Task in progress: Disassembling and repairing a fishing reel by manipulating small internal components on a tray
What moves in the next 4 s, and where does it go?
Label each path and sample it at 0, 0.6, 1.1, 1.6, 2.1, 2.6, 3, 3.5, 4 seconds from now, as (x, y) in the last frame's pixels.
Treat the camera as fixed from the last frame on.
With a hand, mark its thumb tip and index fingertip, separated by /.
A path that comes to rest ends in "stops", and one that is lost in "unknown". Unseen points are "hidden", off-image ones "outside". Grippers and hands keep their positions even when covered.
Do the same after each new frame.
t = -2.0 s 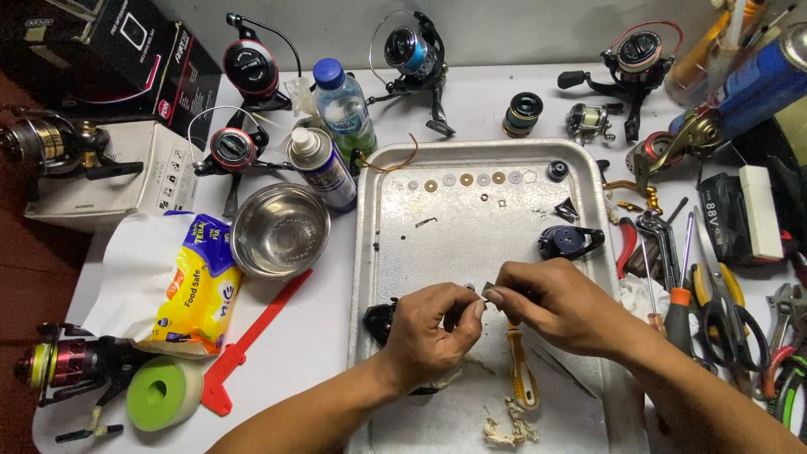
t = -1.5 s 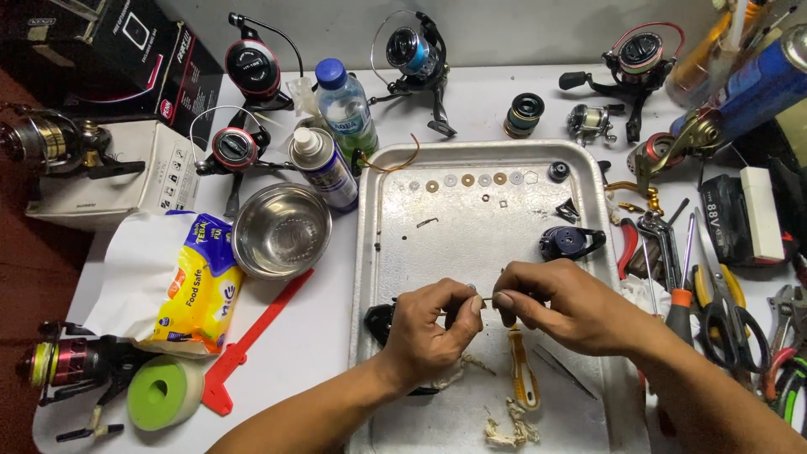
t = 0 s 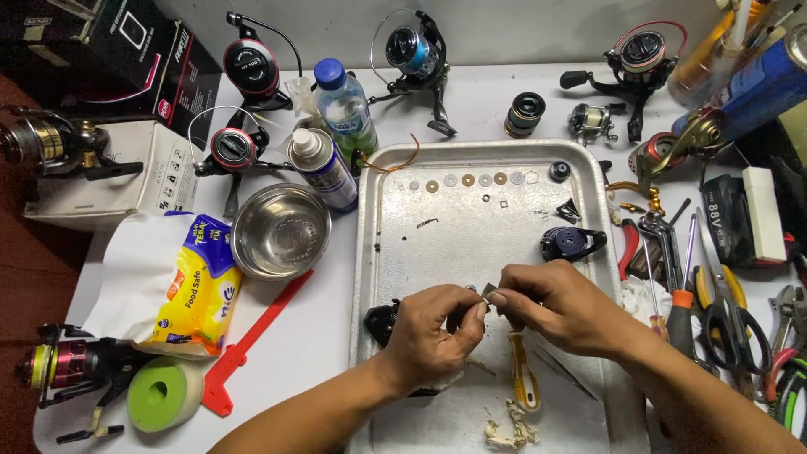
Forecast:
small bent metal wire pin: (484, 300) (485, 296) (489, 310) (506, 317) (490, 301) (488, 300) (487, 299) (486, 299) hidden
small piece of dark sandpaper: (489, 291) (509, 270) (488, 289) (498, 261) (491, 275) (490, 290) (486, 286) (496, 263) (485, 291)
left hand: (482, 312)/(485, 315) (471, 298)/(471, 311) (485, 317)/(486, 324) (492, 322)/(479, 343) (490, 312)/(485, 311) (487, 313)/(492, 317) (491, 319)/(492, 329) (490, 318)/(485, 328) (484, 315)/(487, 321)
right hand: (491, 299)/(520, 317) (515, 276)/(491, 270) (492, 304)/(506, 310) (502, 275)/(514, 299) (494, 294)/(496, 289) (497, 296)/(488, 283) (490, 298)/(494, 305) (504, 275)/(493, 291) (490, 300)/(493, 283)

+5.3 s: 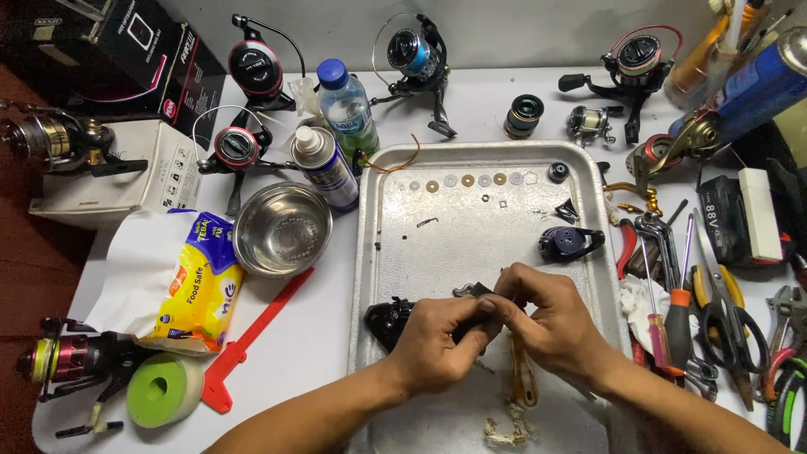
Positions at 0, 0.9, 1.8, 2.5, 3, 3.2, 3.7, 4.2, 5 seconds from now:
small bent metal wire pin: hidden hidden hidden (490, 297) (475, 281) (473, 279) (480, 291) stops
small piece of dark sandpaper: (480, 290) (484, 286) (491, 287) (496, 281) (499, 277) (500, 275) (485, 288) stops
left hand: (492, 326)/(482, 337) (493, 328)/(497, 327) (493, 325)/(483, 338) (494, 314)/(492, 331) (480, 299)/(482, 314) (479, 297)/(471, 311) (488, 311)/(483, 332) (488, 317)/(486, 336) (487, 310)/(488, 321)
right hand: (482, 304)/(493, 314) (484, 298)/(498, 309) (486, 299)/(494, 302) (527, 252)/(519, 282) (508, 270)/(486, 243) (503, 288)/(506, 276) (490, 297)/(484, 289) (489, 302)/(493, 298) (494, 295)/(489, 278)

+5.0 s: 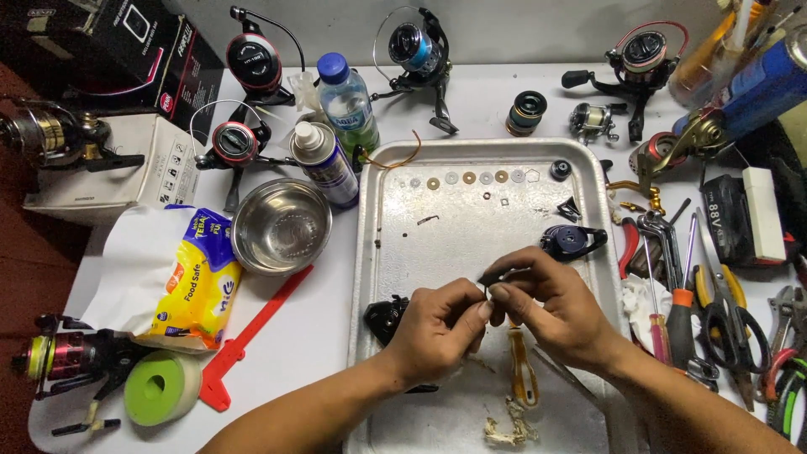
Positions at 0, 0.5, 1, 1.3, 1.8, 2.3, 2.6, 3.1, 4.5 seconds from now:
small bent metal wire pin: (485, 293) hidden hidden hidden hidden hidden (499, 318) (508, 334) (490, 305)
small piece of dark sandpaper: (489, 285) (488, 311) (491, 310) (495, 343) (502, 350) (518, 338) (519, 318) (509, 340) (497, 306)
left hand: (490, 309)/(490, 320) (499, 331)/(501, 339) (498, 330)/(512, 327) (497, 338)/(493, 349) (494, 344)/(495, 356) (495, 333)/(484, 352) (490, 319)/(480, 340) (499, 340)/(483, 352) (485, 307)/(477, 328)
right hand: (497, 293)/(492, 276) (499, 317)/(512, 327) (504, 318)/(511, 331) (506, 351)/(521, 349) (514, 355)/(510, 355) (520, 332)/(513, 341) (525, 315)/(531, 324) (513, 347)/(510, 344) (513, 312)/(491, 298)

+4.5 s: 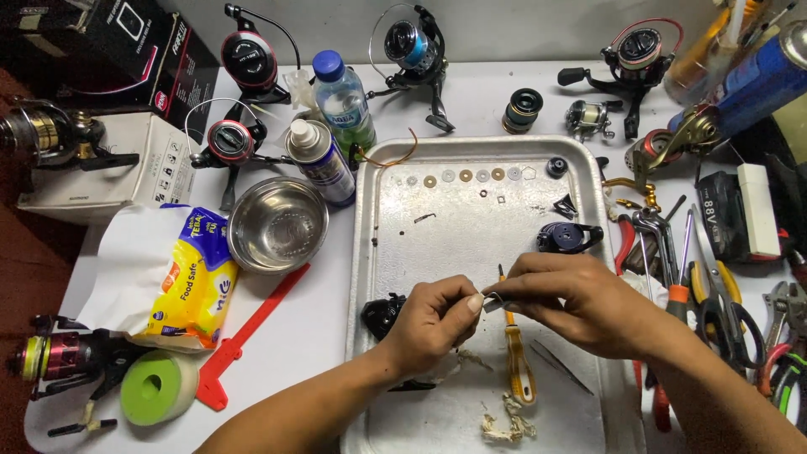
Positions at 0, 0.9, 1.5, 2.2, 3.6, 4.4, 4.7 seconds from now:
small bent metal wire pin: (487, 301) (485, 292) (490, 301) (488, 291) (503, 307) stops
small piece of dark sandpaper: (493, 303) (505, 282) (496, 292) (501, 290) (500, 298) stops
left hand: (481, 303)/(474, 324) (480, 298)/(482, 306) (483, 310)/(483, 316) (481, 301)/(477, 315) (490, 311)/(483, 320) (491, 314)/(482, 325) (491, 308)/(481, 317)
right hand: (509, 308)/(487, 295) (508, 298)/(489, 256) (512, 338)/(498, 278) (525, 343)/(504, 278) stops

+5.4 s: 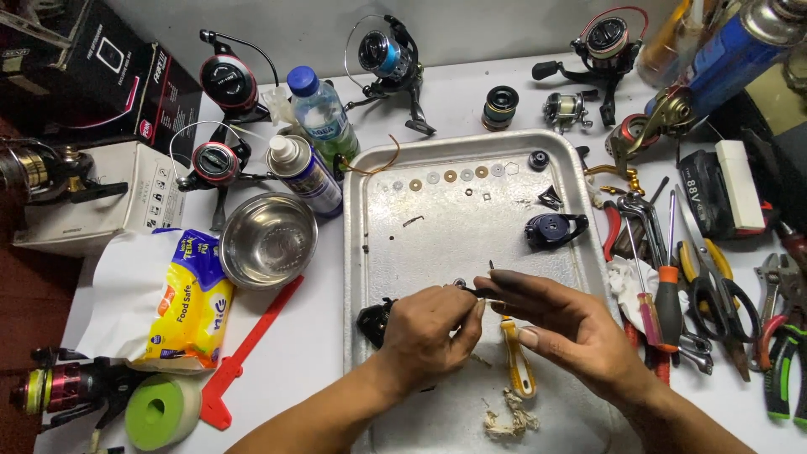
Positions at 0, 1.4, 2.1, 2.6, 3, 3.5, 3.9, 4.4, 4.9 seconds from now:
small bent metal wire pin: (493, 301) (478, 284) (486, 297) (488, 300) (479, 283) (474, 277) (484, 300) (471, 290) (479, 300)
small piece of dark sandpaper: (487, 294) (500, 303) (506, 309) (496, 306) (498, 304) (496, 299) (493, 295) (480, 280) (480, 286)
left hand: (481, 305)/(469, 320) (470, 298)/(468, 308) (474, 296)/(479, 327) (477, 295)/(494, 306) (468, 287)/(489, 291) (464, 282)/(483, 296) (477, 303)/(490, 307) (463, 291)/(456, 315) (475, 304)/(469, 317)
right hand: (516, 336)/(493, 273) (513, 307)/(511, 281) (514, 307)/(505, 301) (506, 317)/(500, 290) (503, 311)/(494, 293) (507, 321)/(498, 274) (496, 317)/(486, 306) (483, 293)/(488, 287) (484, 301)/(490, 302)

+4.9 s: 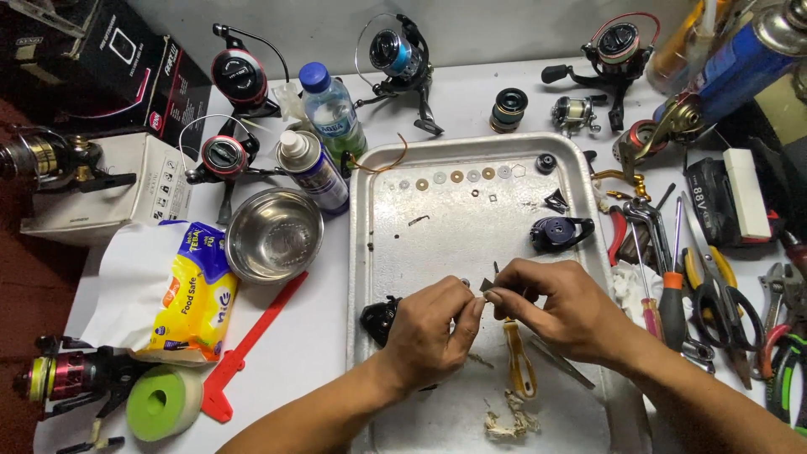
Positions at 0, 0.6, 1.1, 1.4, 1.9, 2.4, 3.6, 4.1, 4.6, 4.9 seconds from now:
left hand: (482, 304)/(475, 316) (472, 300)/(460, 323) (489, 310)/(475, 320) (476, 299)/(470, 318) (478, 300)/(475, 321) (476, 303)/(478, 323) (473, 297)/(475, 330) stops
right hand: (490, 301)/(496, 302) (506, 286)/(502, 299) (490, 304)/(502, 309) (492, 307)/(490, 303) (489, 302)/(495, 313) (492, 310)/(496, 318) (490, 305)/(496, 313) (492, 304)/(491, 308) (491, 311)/(499, 319) (491, 306)/(499, 315)

